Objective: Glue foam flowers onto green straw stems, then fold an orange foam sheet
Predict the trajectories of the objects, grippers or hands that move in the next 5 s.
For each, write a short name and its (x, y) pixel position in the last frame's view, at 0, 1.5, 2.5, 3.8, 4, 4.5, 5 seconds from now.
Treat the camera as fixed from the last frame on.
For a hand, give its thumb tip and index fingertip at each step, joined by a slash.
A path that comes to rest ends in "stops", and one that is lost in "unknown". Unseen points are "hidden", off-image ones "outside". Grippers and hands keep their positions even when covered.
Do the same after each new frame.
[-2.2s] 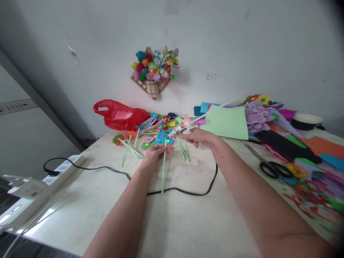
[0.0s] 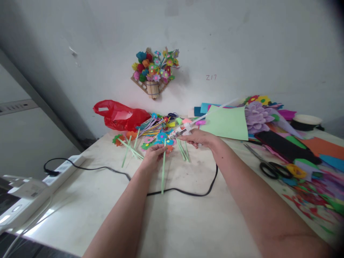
white hot glue gun: (185, 129) (195, 138) (201, 141) stops
blue foam flower with yellow center: hidden (168, 141) (168, 141) (167, 134) (168, 134) (166, 133) (159, 136)
left hand: (167, 147)/(166, 148) (162, 143)/(162, 144) stops
right hand: (178, 138)/(184, 139) (196, 136)/(194, 133) (176, 142)/(174, 142) (172, 129)/(173, 130) (171, 129)/(173, 130) (171, 127)/(170, 128) (163, 129)/(166, 133)

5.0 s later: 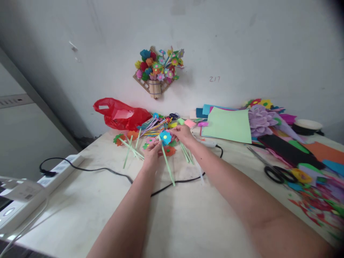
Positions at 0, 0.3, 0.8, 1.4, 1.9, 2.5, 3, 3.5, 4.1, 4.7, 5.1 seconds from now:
pink foam flower: (173, 136) (176, 135) (174, 137) (178, 131) (174, 130) (172, 128) (168, 131) (166, 136) stops
blue foam flower with yellow center: (166, 137) (169, 135) (167, 137) (173, 146) stops
right hand: (167, 130)/(170, 133) (173, 128)/(175, 132) (170, 130)/(173, 135) (180, 126)/(181, 128) (177, 128)/(177, 126) (172, 131)/(171, 132) (170, 133)/(171, 138) (173, 138)/(167, 137) (171, 140)/(164, 136) stops

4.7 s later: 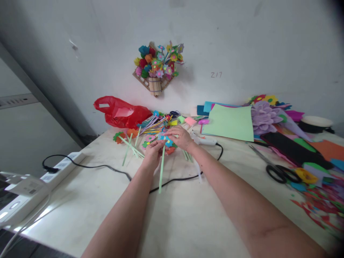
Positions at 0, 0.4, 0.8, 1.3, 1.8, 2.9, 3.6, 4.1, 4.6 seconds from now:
right hand: (168, 136)/(162, 136) (168, 137)/(164, 135) (168, 137)/(164, 136) (168, 137)/(164, 137) (167, 139)/(165, 139) (168, 139)/(168, 142) (166, 140)/(170, 143) (167, 139)/(170, 143) (168, 137)/(164, 135)

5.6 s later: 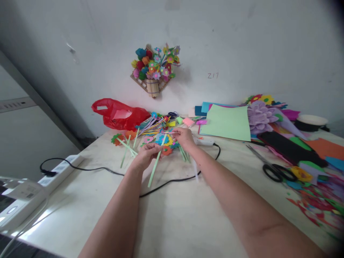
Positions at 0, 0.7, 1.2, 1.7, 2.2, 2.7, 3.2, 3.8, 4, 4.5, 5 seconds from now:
green straw stem: (156, 162) (150, 143) (153, 136) (132, 140) (130, 147) stops
pink foam flower: (167, 132) (141, 121) (151, 115) (128, 123) hidden hidden hidden hidden hidden hidden hidden
blue foam flower with yellow center: (168, 146) (168, 146) (168, 146) (168, 146) (168, 146) (174, 149) (171, 148) (165, 138) (163, 139) (156, 135) (154, 135)
left hand: (162, 147)/(160, 152) (148, 136)/(149, 140) (157, 139)/(157, 142) (135, 140)/(134, 143) (131, 145)/(128, 150) (158, 143)/(158, 145) (164, 149)/(165, 147) (162, 142)/(163, 141) (162, 143)/(161, 145) (155, 139)/(153, 142) (153, 138)/(150, 141)
right hand: (173, 134)/(170, 132) (157, 146)/(160, 149) (154, 153)/(161, 155) (156, 149)/(161, 153) (166, 136)/(170, 142) (177, 153)/(175, 146) (176, 152)/(174, 149) (170, 139)/(169, 139) (168, 141)/(168, 139) (166, 141)/(165, 143) (164, 145)/(162, 138)

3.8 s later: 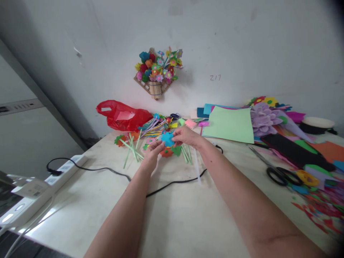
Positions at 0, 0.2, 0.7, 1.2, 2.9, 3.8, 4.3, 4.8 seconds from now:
green straw stem: hidden hidden hidden hidden (185, 152) (184, 153) (168, 147) (157, 163)
blue foam flower with yellow center: (168, 139) (166, 141) (159, 136) (157, 136) (163, 147) stops
left hand: (165, 144)/(165, 142) (165, 145)/(163, 146) (158, 141)/(155, 144) (156, 140)/(153, 142) (160, 146)/(159, 150) (162, 145)/(161, 144) (158, 138)/(160, 141) (159, 141)/(160, 142)
right hand: (172, 140)/(172, 140) (171, 142)/(171, 141) (169, 142)/(168, 145) (167, 147)/(165, 139) (181, 139)/(180, 137) (186, 148)/(185, 145) (172, 150)/(173, 150) (166, 149)/(169, 152)

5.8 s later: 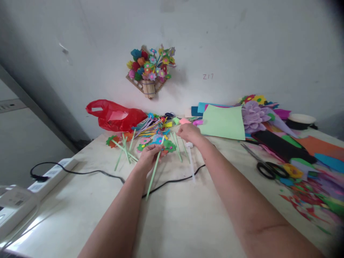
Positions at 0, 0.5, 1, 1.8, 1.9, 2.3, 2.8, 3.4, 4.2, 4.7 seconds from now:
white hot glue gun: (189, 145) (191, 140) (187, 131) (179, 127) stops
right hand: (178, 134)/(180, 136) (198, 145)/(195, 140) (188, 136)/(187, 134) (173, 134)/(180, 137) (173, 135)/(180, 137) stops

